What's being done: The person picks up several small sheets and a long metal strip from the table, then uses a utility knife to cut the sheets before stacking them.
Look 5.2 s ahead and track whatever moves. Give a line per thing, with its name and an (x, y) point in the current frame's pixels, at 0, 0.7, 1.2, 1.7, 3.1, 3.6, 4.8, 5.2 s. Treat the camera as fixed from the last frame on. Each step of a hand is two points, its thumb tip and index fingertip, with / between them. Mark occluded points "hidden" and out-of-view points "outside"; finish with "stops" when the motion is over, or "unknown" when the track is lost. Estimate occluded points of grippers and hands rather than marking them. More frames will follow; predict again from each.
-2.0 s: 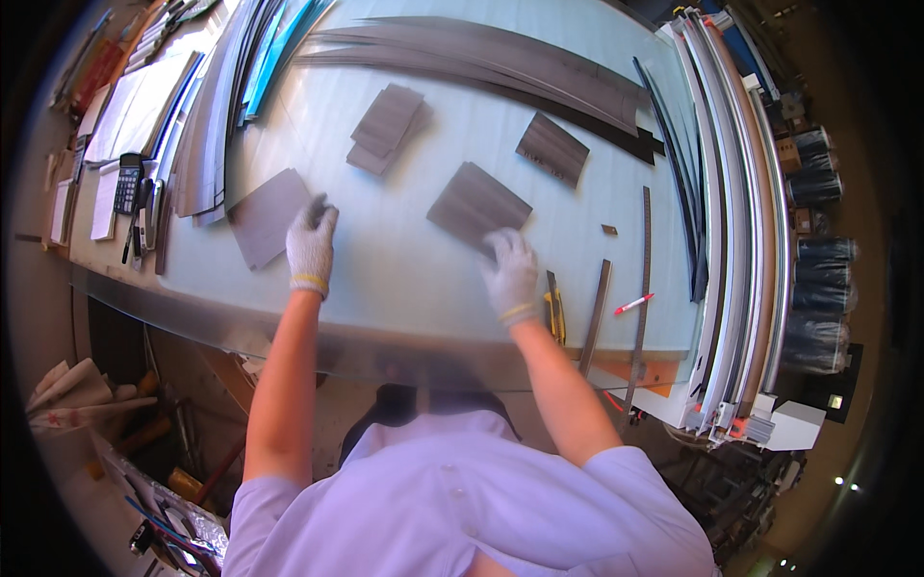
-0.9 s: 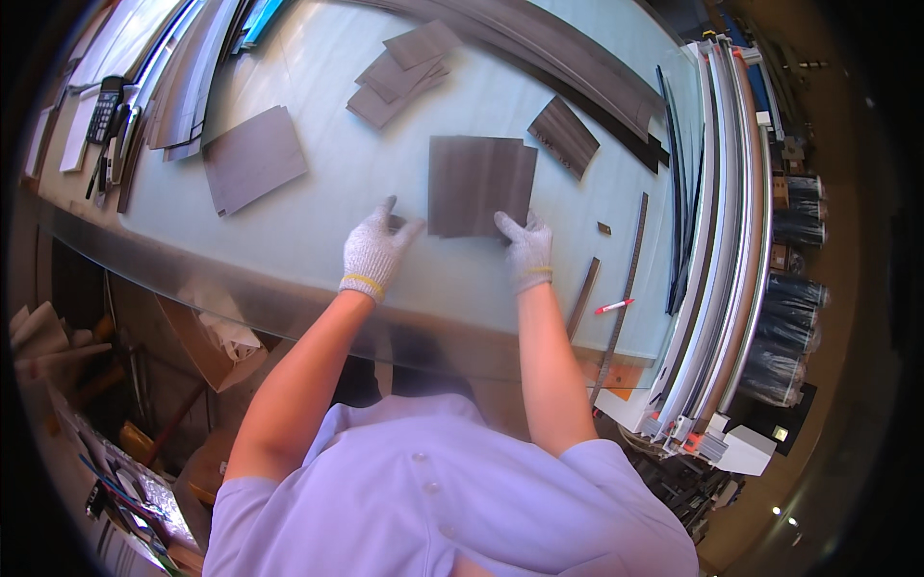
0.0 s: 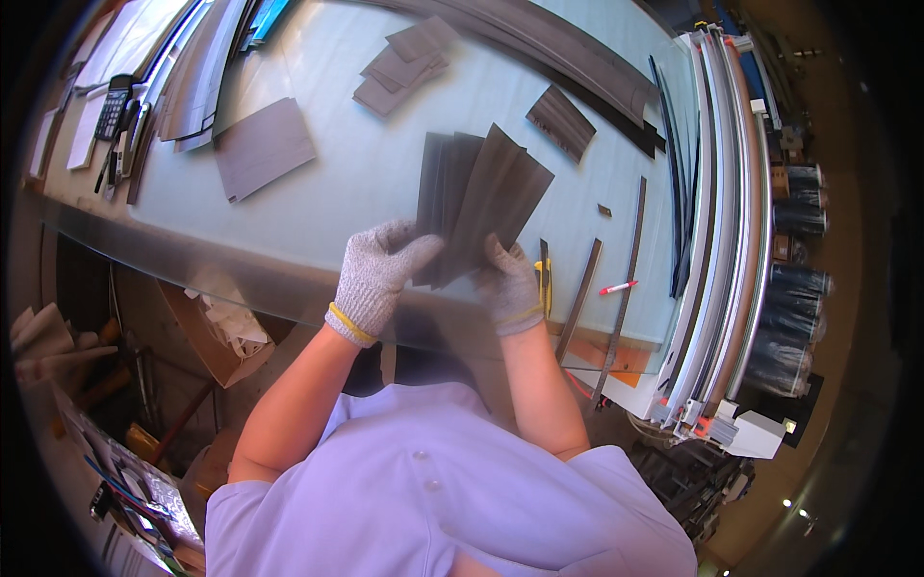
stack of dark striped sheets: (476, 205) (449, 218) (453, 209) (448, 211) (435, 155) (419, 170) stops
stack of plain grey-brown sheets: (264, 149) (264, 149) (264, 149) (264, 149) (264, 149) (264, 149) (305, 241) (297, 227)
striped sheet with handwriting: (560, 123) (560, 123) (560, 123) (560, 123) (452, 153) (446, 161) stops
left hand: (431, 241)/(435, 236) (414, 244)/(413, 248) (415, 246)/(415, 240) (426, 244)/(430, 243) (409, 204)/(402, 205) (258, 314)/(259, 311) (287, 256)/(285, 241) (284, 253)/(279, 234)
right hand: (494, 235)/(480, 218) (477, 245)/(454, 231) (480, 241)/(474, 228) (476, 239)/(459, 232) (437, 194)/(447, 184) (269, 139)/(263, 105) (330, 187)/(341, 182) (316, 175)/(327, 169)

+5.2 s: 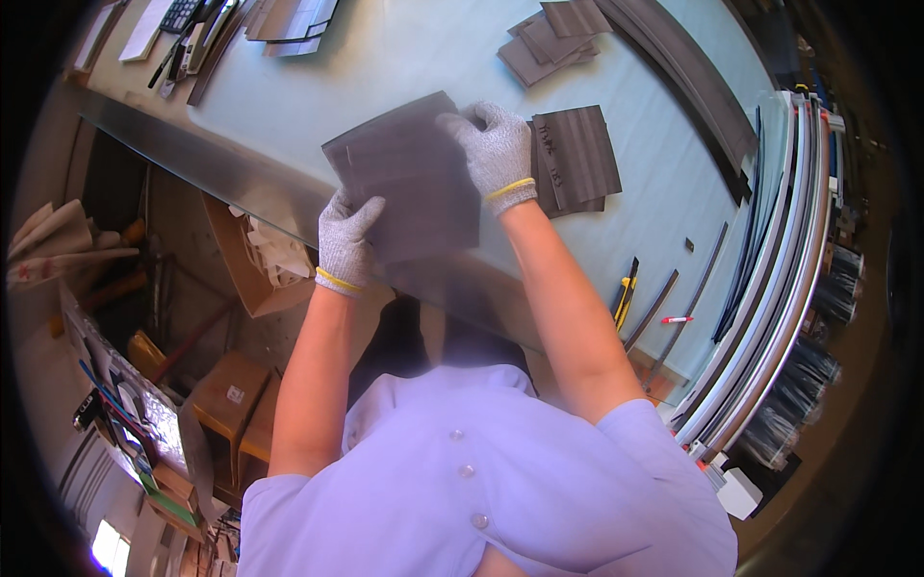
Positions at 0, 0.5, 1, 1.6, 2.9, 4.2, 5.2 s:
left hand: (381, 200)/(377, 177) (381, 200)/(378, 174) (384, 201)/(380, 175) (388, 203)/(384, 176) (394, 206)/(389, 185) (398, 209)/(394, 187) (386, 199)/(382, 178)
right hand: (445, 125)/(457, 122) (433, 114)/(447, 109) (434, 110)/(449, 106) (431, 105)/(449, 101) (433, 101)/(448, 95) (425, 90)/(443, 86) (495, 131)/(517, 106)

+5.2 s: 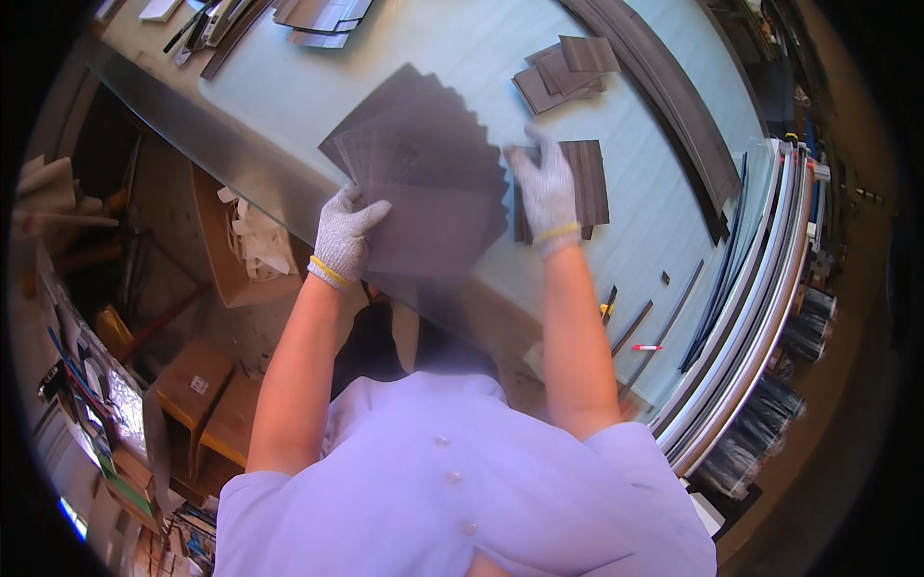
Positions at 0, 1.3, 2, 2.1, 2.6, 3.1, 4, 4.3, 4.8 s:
stack of dark striped sheets: (580, 190) (580, 190) (551, 191) (549, 192) (548, 199) (524, 176) (435, 211) (438, 213) (291, 285)
stack of plain grey-brown sheets: (419, 176) (407, 190) (379, 160) (379, 161) (380, 160) (425, 178) (437, 209) (443, 212) (307, 268)
striped sheet with handwriting: (583, 182) (583, 182) (565, 181) (564, 184) (564, 200) (520, 170) (434, 208) (434, 211) hidden
left hand: (388, 204)/(384, 183) (377, 199)/(381, 178) (355, 171)/(354, 160) (355, 171)/(354, 160) (358, 171)/(356, 158) (403, 188)/(392, 181) (395, 215)/(397, 184) (398, 209)/(411, 195) (272, 292)/(277, 269)
right hand: (503, 153)/(524, 132) (449, 210)/(471, 184) (548, 206)/(604, 185) (553, 209)/(605, 185) (575, 217)/(582, 206) (531, 195)/(550, 177) (459, 215)/(482, 164) (460, 217)/(465, 187) (322, 286)/(313, 253)

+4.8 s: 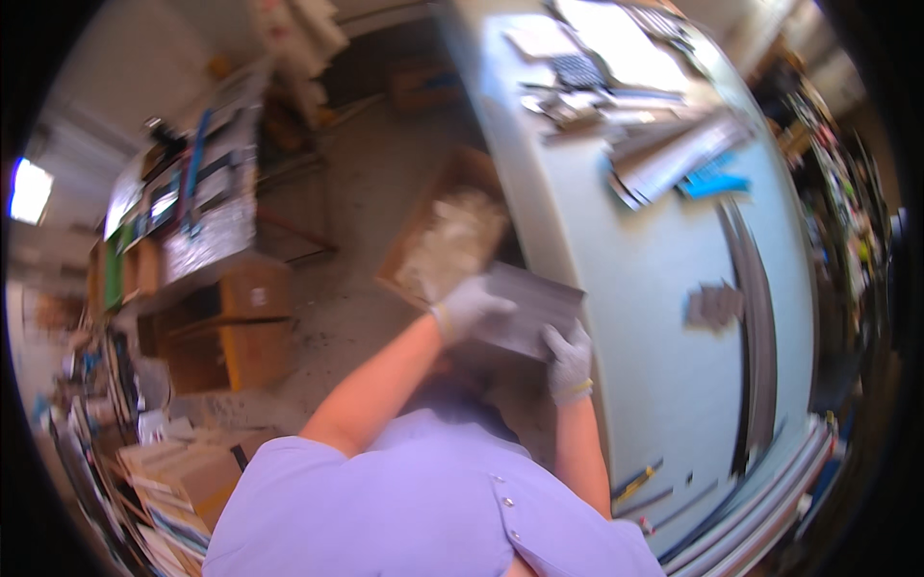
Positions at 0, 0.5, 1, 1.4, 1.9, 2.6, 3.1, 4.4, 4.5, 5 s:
stack of dark striped sheets: (528, 312) (385, 236) (225, 155) (232, 153) hidden hidden hidden hidden hidden hidden
stack of plain grey-brown sheets: (528, 312) (389, 237) (226, 155) (232, 153) hidden hidden hidden hidden hidden hidden
yellow and black utility knife: (635, 482) (635, 482) (635, 482) (635, 482) (635, 482) (640, 461) (653, 472) (599, 381) (593, 360) (548, 346)
small dark metal tool: hidden hidden hidden hidden hidden hidden hidden (543, 98) (531, 98) (504, 324)
left hand: (515, 305)/(519, 296) (340, 248)/(348, 238) (209, 160)/(209, 163) (214, 163)/(211, 170) (282, 163)/(278, 169) (601, 425)/(587, 414) (588, 413)/(576, 404) (547, 106)/(536, 99) (530, 103)/(520, 101) (520, 314)/(525, 330)
right hand: (550, 328)/(553, 307) (402, 248)/(405, 234) (455, 308)/(457, 310) (486, 402)/(485, 407) (502, 381)/(501, 386) (633, 461)/(637, 461) (646, 474)/(651, 471) (613, 374)/(594, 391) (603, 353)/(592, 374) (542, 347)/(558, 360)

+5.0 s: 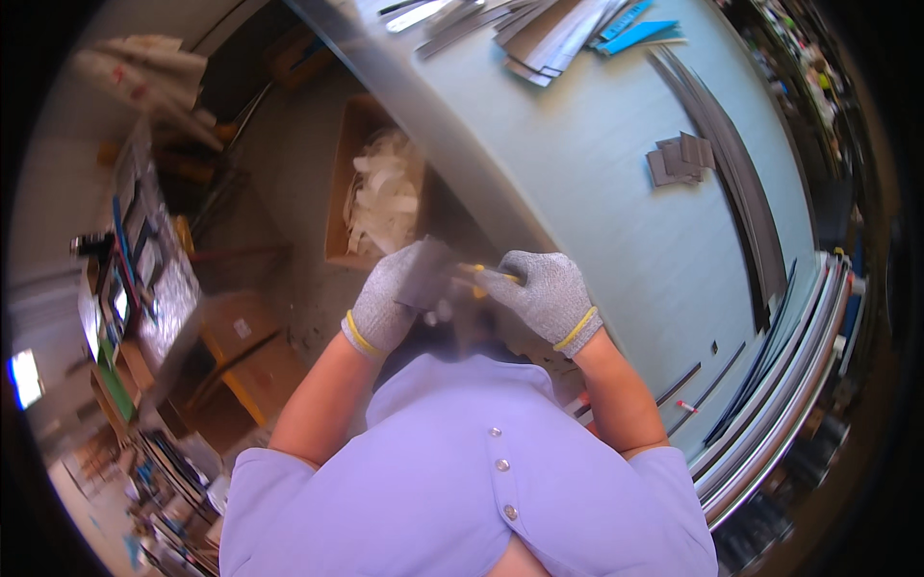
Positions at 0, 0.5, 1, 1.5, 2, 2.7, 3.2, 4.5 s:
yellow and black utility knife: (488, 276) (424, 398) (301, 451) (249, 483) (275, 440) (579, 373) (648, 396) (560, 126)
short metal ruler: (679, 384) (679, 384) (679, 384) (679, 384) (679, 384) (679, 384) (657, 385) (506, 4)
small dark metal tool: (427, 273) (380, 408) (295, 443) (245, 485) (172, 493) (369, 330) (495, 281) (468, 44)
left hand: (439, 255)/(455, 268) (367, 394)/(396, 399) (312, 464)/(296, 433) (225, 483)/(240, 475) (163, 491)/(171, 498) (374, 336)/(376, 327) (515, 283)/(503, 264) (476, 43)/(481, 37)
right hand: (478, 282)/(508, 286) (417, 408)/(454, 386) (300, 459)/(328, 438) (258, 492)/(257, 473) (268, 438)/(284, 430) (559, 381)/(574, 377) (633, 399)/(637, 404) (539, 121)/(546, 128)

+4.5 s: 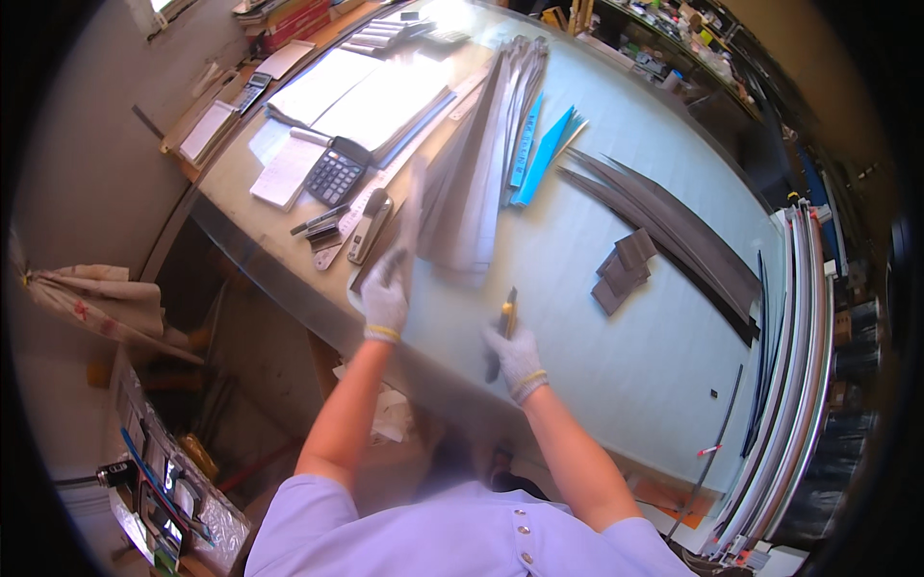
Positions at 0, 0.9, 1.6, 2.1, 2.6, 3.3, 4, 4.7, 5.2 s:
yellow and black utility knife: (505, 326) (498, 315) (516, 354) (515, 305) (400, 164) hidden hidden (408, 168) (408, 168)
short metal ruler: (411, 216) (429, 152) (429, 152) (429, 152) hidden hidden hidden hidden hidden
long metal ruler: (713, 449) (713, 449) (713, 449) (713, 449) (713, 449) (713, 449) (708, 449) (522, 273) (430, 185)
red and white marker: (709, 450) (709, 450) (709, 450) (709, 450) (709, 450) (713, 448) (666, 523) (598, 407) (559, 353)
small dark metal tool: (393, 264) (335, 259) (329, 249) stops
left hand: (400, 266)/(401, 253) (361, 259)/(356, 246) (379, 221)/(361, 178) (474, 305)/(479, 288) (392, 172)/(381, 167) (518, 386)/(521, 363) (545, 381)/(541, 359) (478, 383)/(468, 391) (448, 293)/(439, 278)
right hand: (485, 330)/(493, 327) (498, 324)/(497, 311) (516, 359)/(520, 348) (514, 317)/(512, 305) (566, 406)/(560, 405) (695, 446)/(703, 446) (651, 525)/(655, 523) (590, 407)/(577, 407) (553, 356)/(542, 359)

